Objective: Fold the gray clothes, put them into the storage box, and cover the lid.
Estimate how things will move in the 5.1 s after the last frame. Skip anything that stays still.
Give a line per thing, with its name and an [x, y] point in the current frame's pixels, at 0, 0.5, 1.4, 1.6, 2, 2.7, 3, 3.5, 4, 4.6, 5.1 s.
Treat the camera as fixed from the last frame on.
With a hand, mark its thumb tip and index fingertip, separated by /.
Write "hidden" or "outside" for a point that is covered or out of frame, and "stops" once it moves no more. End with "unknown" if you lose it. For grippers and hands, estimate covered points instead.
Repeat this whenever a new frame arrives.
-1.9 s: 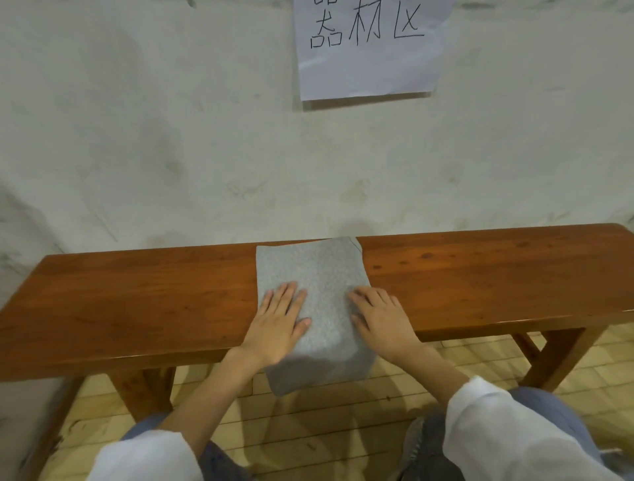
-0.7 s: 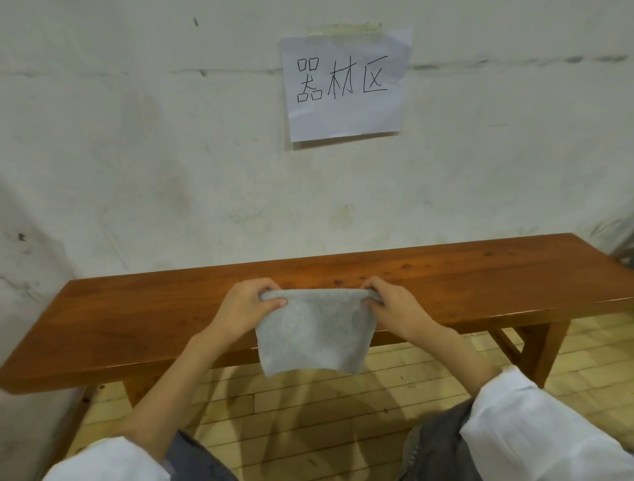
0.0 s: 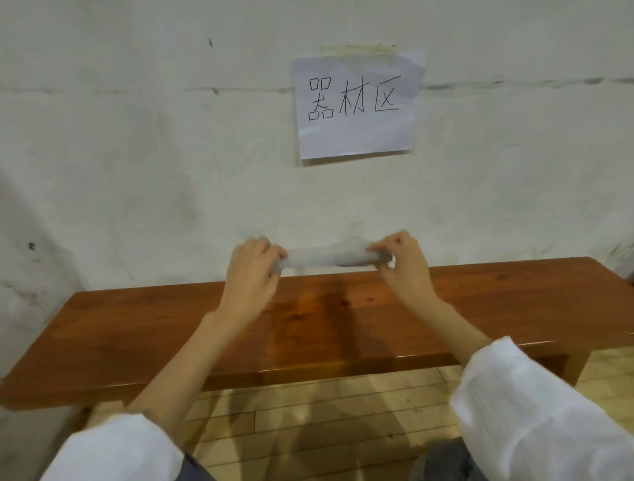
gray garment: [330, 255] [324, 333] [323, 325] [321, 315] [320, 319] [325, 328] [336, 340] [483, 398] outside outside outside
left hand: [273, 263]/[282, 258] [274, 321]/[272, 321] [275, 302]/[278, 299] [270, 285]/[272, 280] [310, 315]/[300, 298] [298, 322]/[287, 314] [303, 335]/[310, 313] [422, 360]/[437, 332] outside outside outside
right hand: [379, 260]/[369, 249] [388, 338]/[374, 325] [357, 288]/[357, 289] [354, 271]/[353, 271] [331, 304]/[343, 286] [352, 315]/[361, 308] [371, 325]/[367, 305] [532, 383]/[519, 359] outside outside outside

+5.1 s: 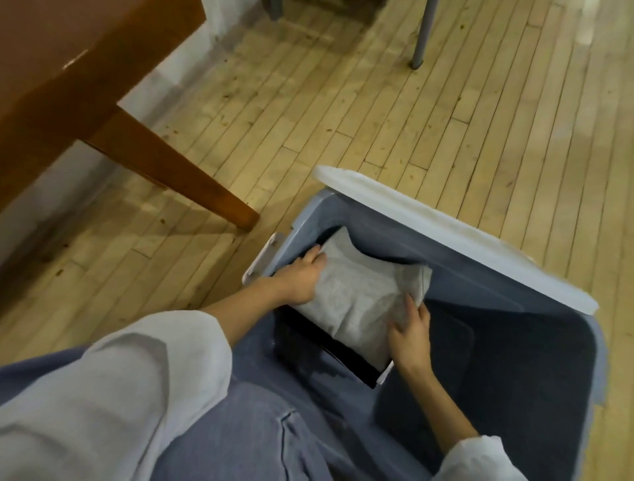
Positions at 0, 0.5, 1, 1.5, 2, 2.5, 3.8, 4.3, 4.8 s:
gray garment: [359, 296] [355, 294] [336, 313] [336, 313] [336, 313] hidden hidden hidden hidden
white plastic box lid: [458, 238] [458, 238] [458, 238] [455, 236] [456, 274] [426, 372] [422, 368] [423, 366] [425, 373]
left hand: [305, 283]/[324, 251] [323, 326]/[322, 278] [324, 245]/[333, 242] [317, 234]/[338, 239] [259, 247]/[258, 226] [231, 345]/[220, 295] [269, 256]/[260, 263] [277, 270]/[265, 266] [403, 344]/[426, 309]
right hand: [397, 321]/[407, 289] [352, 320]/[389, 298] [359, 262]/[353, 253] [377, 208]/[392, 193] [344, 284]/[365, 266] [283, 431]/[295, 409] [270, 323]/[294, 283] [271, 321]/[294, 285] [427, 373]/[429, 349]

